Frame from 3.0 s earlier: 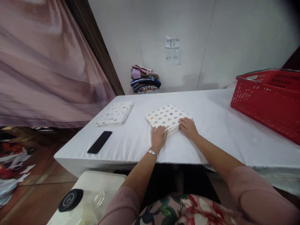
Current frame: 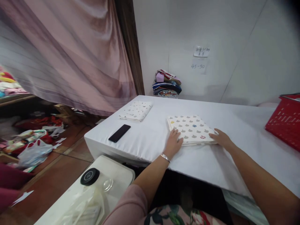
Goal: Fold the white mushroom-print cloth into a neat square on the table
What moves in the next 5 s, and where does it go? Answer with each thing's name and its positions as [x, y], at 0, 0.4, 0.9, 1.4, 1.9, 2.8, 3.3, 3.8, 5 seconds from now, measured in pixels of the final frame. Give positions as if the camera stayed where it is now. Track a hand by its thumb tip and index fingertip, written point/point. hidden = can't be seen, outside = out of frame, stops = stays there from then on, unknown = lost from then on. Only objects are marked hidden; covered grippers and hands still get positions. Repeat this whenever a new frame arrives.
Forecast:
white mushroom-print cloth: [190, 129] [198, 135] [197, 135] stops
left hand: [181, 139]/[181, 134] [178, 130]/[176, 130] [176, 130]/[175, 135] [177, 127]/[175, 129] [177, 124]/[175, 127] [176, 122]/[174, 125] [180, 136]/[176, 134] [178, 131]/[176, 133] [180, 125]/[179, 120]
right hand: [210, 134]/[213, 130] [218, 139]/[222, 135] [220, 138]/[221, 135] [221, 138]/[220, 135] [221, 138]/[220, 136] [221, 138]/[219, 137] [221, 138]/[219, 137] [221, 138]/[219, 137] [208, 128]/[206, 124]

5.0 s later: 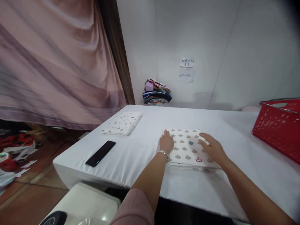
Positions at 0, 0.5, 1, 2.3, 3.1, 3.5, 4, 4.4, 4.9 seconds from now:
white mushroom-print cloth: [188, 147] [185, 146] [188, 147] [199, 151] [199, 153] [203, 155] [201, 155] stops
left hand: [172, 137]/[170, 131] [171, 137]/[170, 131] [169, 137]/[169, 131] [182, 158]/[177, 157] [183, 160]/[178, 153] [184, 163]/[178, 163] [183, 161]/[179, 170] [180, 153]/[179, 156] [182, 136]/[179, 135]
right hand: [201, 140]/[198, 135] [185, 140]/[186, 133] [203, 149]/[205, 141] [193, 154]/[189, 149] [190, 157]/[190, 149] [189, 163]/[188, 154] [188, 174]/[186, 161] [185, 168]/[184, 157] [201, 156]/[201, 148]

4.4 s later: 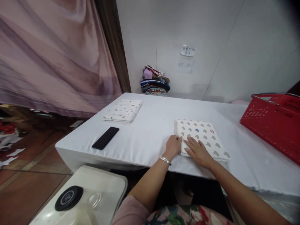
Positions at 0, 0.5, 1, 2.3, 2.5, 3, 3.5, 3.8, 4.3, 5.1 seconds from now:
left hand: [181, 137]/[180, 140] [182, 123]/[179, 122] [180, 120]/[178, 116] [193, 128]/[190, 122] [193, 128]/[190, 123] [185, 132]/[181, 126] [188, 138]/[181, 132] [188, 142]/[186, 136] [187, 148]/[189, 145] [177, 125]/[177, 122]
right hand: [186, 149]/[185, 141] [199, 140]/[198, 134] [197, 141]/[196, 134] [200, 128]/[201, 124] [198, 131]/[200, 126] [210, 141]/[211, 135] [216, 135]/[218, 128] [207, 140]/[205, 133] [196, 153]/[192, 143] [195, 155]/[190, 145]

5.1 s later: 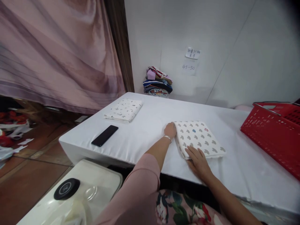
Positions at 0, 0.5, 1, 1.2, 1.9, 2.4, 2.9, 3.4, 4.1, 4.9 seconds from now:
white mushroom-print cloth: [197, 137] [196, 137] [195, 136] [196, 136] [193, 136] [192, 136] [185, 137] stops
left hand: [174, 128]/[174, 125] [174, 124]/[176, 122] [172, 123]/[174, 120] [186, 130]/[185, 125] [187, 134]/[186, 128] [184, 135]/[177, 127] [172, 131]/[168, 126] [172, 132]/[169, 129] stops
right hand: [189, 159]/[185, 149] [188, 159]/[185, 149] [189, 159]/[183, 149] [189, 159]/[183, 149] [201, 138]/[201, 134] [205, 136]/[207, 132] [197, 137]/[199, 129] [185, 133]/[185, 129] [181, 129]/[182, 125] [176, 128]/[176, 124]

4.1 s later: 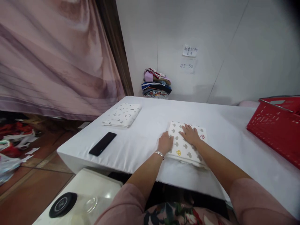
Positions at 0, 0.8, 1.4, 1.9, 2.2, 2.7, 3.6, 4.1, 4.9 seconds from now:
white mushroom-print cloth: [187, 141] [188, 141] [187, 141] [178, 141] stops
right hand: [182, 132]/[183, 127] [177, 131]/[176, 127] [203, 150]/[207, 142] [197, 156]/[195, 147] [200, 134]/[200, 130] [199, 146]/[203, 142] [174, 147]/[172, 141] [174, 148]/[172, 141] [160, 151]/[159, 141]

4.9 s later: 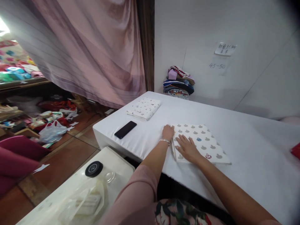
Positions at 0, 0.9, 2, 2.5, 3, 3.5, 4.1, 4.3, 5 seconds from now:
white mushroom-print cloth: [196, 142] [197, 141] [201, 149] [200, 148] stops
left hand: [173, 126]/[172, 128] [180, 129]/[178, 124] [190, 135]/[188, 127] [190, 139]/[186, 131] [190, 139]/[187, 131] [180, 140]/[176, 140] [178, 139]/[176, 142] [178, 139]/[175, 139] [177, 138]/[177, 139]
right hand: [176, 148]/[175, 139] [177, 163]/[174, 151] [215, 147]/[218, 140] [206, 141]/[210, 136] [200, 144]/[203, 137] [199, 146]/[202, 139] [196, 143]/[198, 137] [186, 145]/[187, 137] [180, 132]/[180, 126]

